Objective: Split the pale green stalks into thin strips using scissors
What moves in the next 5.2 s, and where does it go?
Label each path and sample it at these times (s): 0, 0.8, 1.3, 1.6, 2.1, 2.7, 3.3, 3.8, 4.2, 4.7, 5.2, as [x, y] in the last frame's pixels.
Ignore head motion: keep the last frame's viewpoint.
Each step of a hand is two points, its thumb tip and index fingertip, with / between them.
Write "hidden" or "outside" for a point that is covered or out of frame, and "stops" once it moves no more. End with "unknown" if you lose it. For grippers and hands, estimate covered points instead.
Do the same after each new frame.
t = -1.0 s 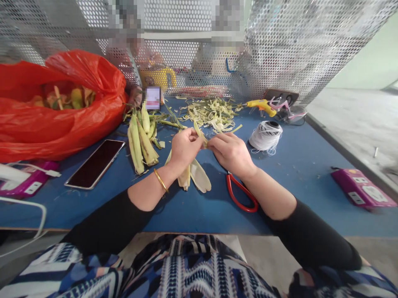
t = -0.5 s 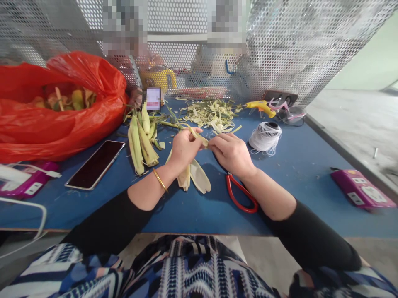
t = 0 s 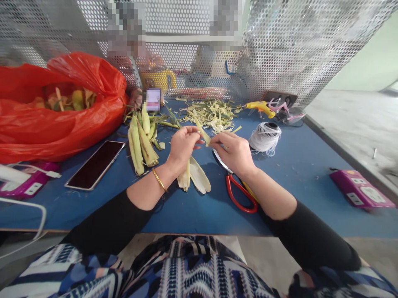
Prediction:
left hand: [200, 135]/[199, 131] [199, 120]/[197, 127] [210, 139]/[186, 135] [205, 141]/[199, 133] [212, 138]/[206, 143] [217, 145]/[210, 142] [207, 143]/[205, 139] [209, 144]/[206, 140] [212, 144]/[210, 142] [214, 142]/[211, 142] [213, 139]/[209, 141]
right hand: [213, 142]/[211, 148] [211, 143]/[211, 146] [209, 145]/[211, 147] [209, 145]/[211, 148] [210, 145]/[212, 148] [212, 144]/[216, 145] [210, 142]/[212, 142] [212, 141]/[213, 143] [213, 140]/[215, 144] [212, 140]/[218, 142] [213, 138]/[215, 139]

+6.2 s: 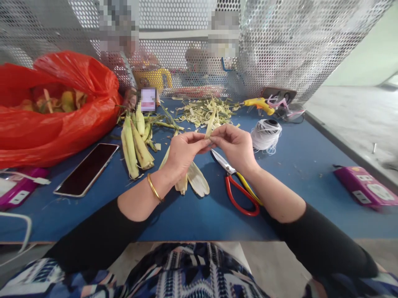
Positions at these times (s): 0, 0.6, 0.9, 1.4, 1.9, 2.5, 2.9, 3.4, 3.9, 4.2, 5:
left hand: [214, 140]/[210, 139] [209, 140]/[207, 139] [212, 140]/[210, 141] [208, 138]/[208, 140] [210, 136]/[208, 141] [213, 139]/[209, 141] [208, 139]/[205, 138] [210, 140]/[208, 140] [209, 136]/[207, 140] [213, 137]/[207, 139] [200, 135]/[200, 136]
right hand: [210, 137]/[214, 140] [209, 138]/[213, 143] [211, 139]/[216, 138] [209, 139]/[210, 140] [212, 137]/[212, 142] [212, 138]/[214, 139] [210, 139]/[213, 142] [210, 140]/[212, 140] [209, 139]/[212, 143] [212, 140]/[213, 146] [248, 190]/[236, 174]

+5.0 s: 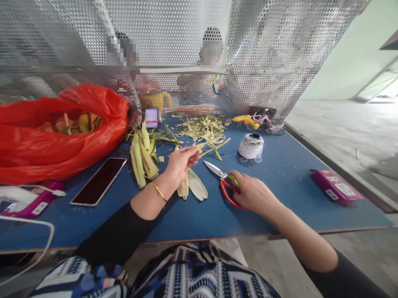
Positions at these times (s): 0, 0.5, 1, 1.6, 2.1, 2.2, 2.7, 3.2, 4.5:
scissors with red and yellow handles: [228, 180] [227, 164] [217, 158] [217, 160] [219, 162] [222, 168] [228, 190] stops
pale green folded husk piece: [200, 147] [195, 133] [194, 137] [195, 139] [195, 139] [193, 141] [206, 158] [212, 167] [210, 168]
left hand: [197, 147]/[198, 149] [192, 134]/[192, 134] [195, 138]/[193, 136] [196, 141]/[195, 138] [193, 139]/[192, 138] [191, 140]/[191, 140] [206, 158]/[203, 156] [217, 165]/[211, 167] [209, 164]/[208, 166]
right hand: [240, 193]/[230, 180] [218, 176]/[220, 160] [206, 160]/[210, 155] [207, 162]/[208, 156] [210, 163]/[211, 161] [214, 172]/[215, 166] [225, 186]/[224, 184] [214, 169]/[213, 173] [223, 156]/[223, 158]

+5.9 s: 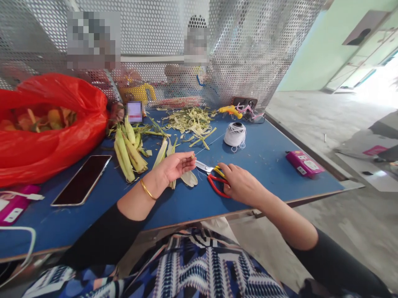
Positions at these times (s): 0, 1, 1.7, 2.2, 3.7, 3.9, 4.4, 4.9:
scissors with red and yellow handles: [216, 176] [238, 164] [245, 171] stops
pale green folded husk piece: [194, 156] [198, 159] [201, 162] [199, 160] [210, 156] [207, 158] [199, 136] [194, 140]
thin pale green husk strip: [203, 142] [203, 142] [203, 142] [203, 142] [205, 142] [206, 140] [192, 146] [189, 146]
length of white thread: [205, 147] [204, 153] [213, 159] [239, 149] hidden hidden hidden hidden
left hand: [192, 154]/[194, 155] [196, 158]/[198, 160] [201, 160]/[204, 161] [199, 157]/[200, 160] [207, 140]/[201, 142] [207, 138]/[206, 138] [195, 143]/[192, 143] [192, 145]/[192, 144]
right hand: [229, 184]/[218, 170] [227, 163]/[230, 165] [217, 166]/[213, 159] [240, 147]/[243, 152] [211, 157]/[212, 164] [209, 159]/[209, 165] [198, 137]/[201, 142] [197, 140]/[197, 144]

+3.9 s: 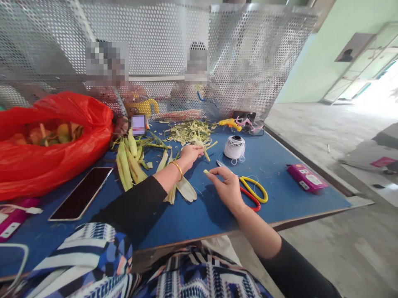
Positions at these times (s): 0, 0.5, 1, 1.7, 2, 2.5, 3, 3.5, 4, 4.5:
pale green folded husk piece: [206, 172] [197, 150] [193, 154] [191, 165] [191, 165] [193, 164] [188, 161] [192, 169] [191, 169] [191, 163]
thin pale green husk strip: [205, 152] [191, 159] [186, 159] [189, 162] [190, 162] [191, 164] [186, 160] [189, 164] [192, 168] [191, 162]
left hand: [206, 151]/[205, 151] [193, 157]/[190, 157] [191, 158]/[190, 158] [192, 164]/[194, 162] [192, 165]/[194, 162] [193, 165]/[194, 163] [188, 159]/[187, 159] [191, 171]/[194, 171] [192, 169]/[193, 171] [191, 157]/[191, 161]
right hand: [208, 173]/[207, 179] [196, 152]/[199, 156] [196, 154]/[195, 157] [193, 164]/[196, 168] [194, 163]/[197, 168] [195, 163]/[198, 168] [194, 164]/[187, 166] [191, 166]/[193, 168] [192, 164]/[192, 166] [195, 159]/[194, 160]

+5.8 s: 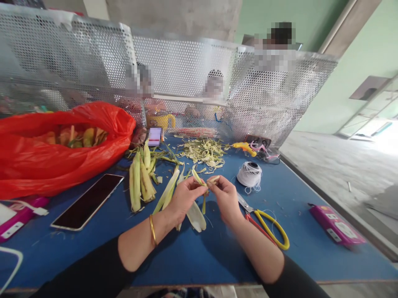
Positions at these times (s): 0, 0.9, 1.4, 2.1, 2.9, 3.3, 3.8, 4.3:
pale green folded husk piece: [206, 187] [205, 189] [203, 187] [204, 188] [205, 192] [204, 192] [199, 180] [199, 183]
thin pale green husk strip: [204, 187] [203, 191] [200, 189] [201, 190] [203, 196] [203, 196] [197, 186] [198, 187]
length of white thread: hidden hidden hidden hidden [261, 210] [263, 206] [212, 180] [206, 185]
left hand: [209, 188]/[206, 187] [208, 187]/[206, 188] [207, 188]/[203, 189] [208, 188]/[205, 191] [209, 190]/[207, 195] [208, 190]/[206, 195] [202, 179]/[205, 182] [204, 180]/[201, 186]
right hand: [205, 182]/[209, 185] [207, 186]/[209, 191] [205, 187]/[205, 187] [206, 185]/[207, 187] [260, 211]/[261, 212] [261, 203]/[266, 208] [207, 179]/[216, 183] [206, 184]/[210, 187]

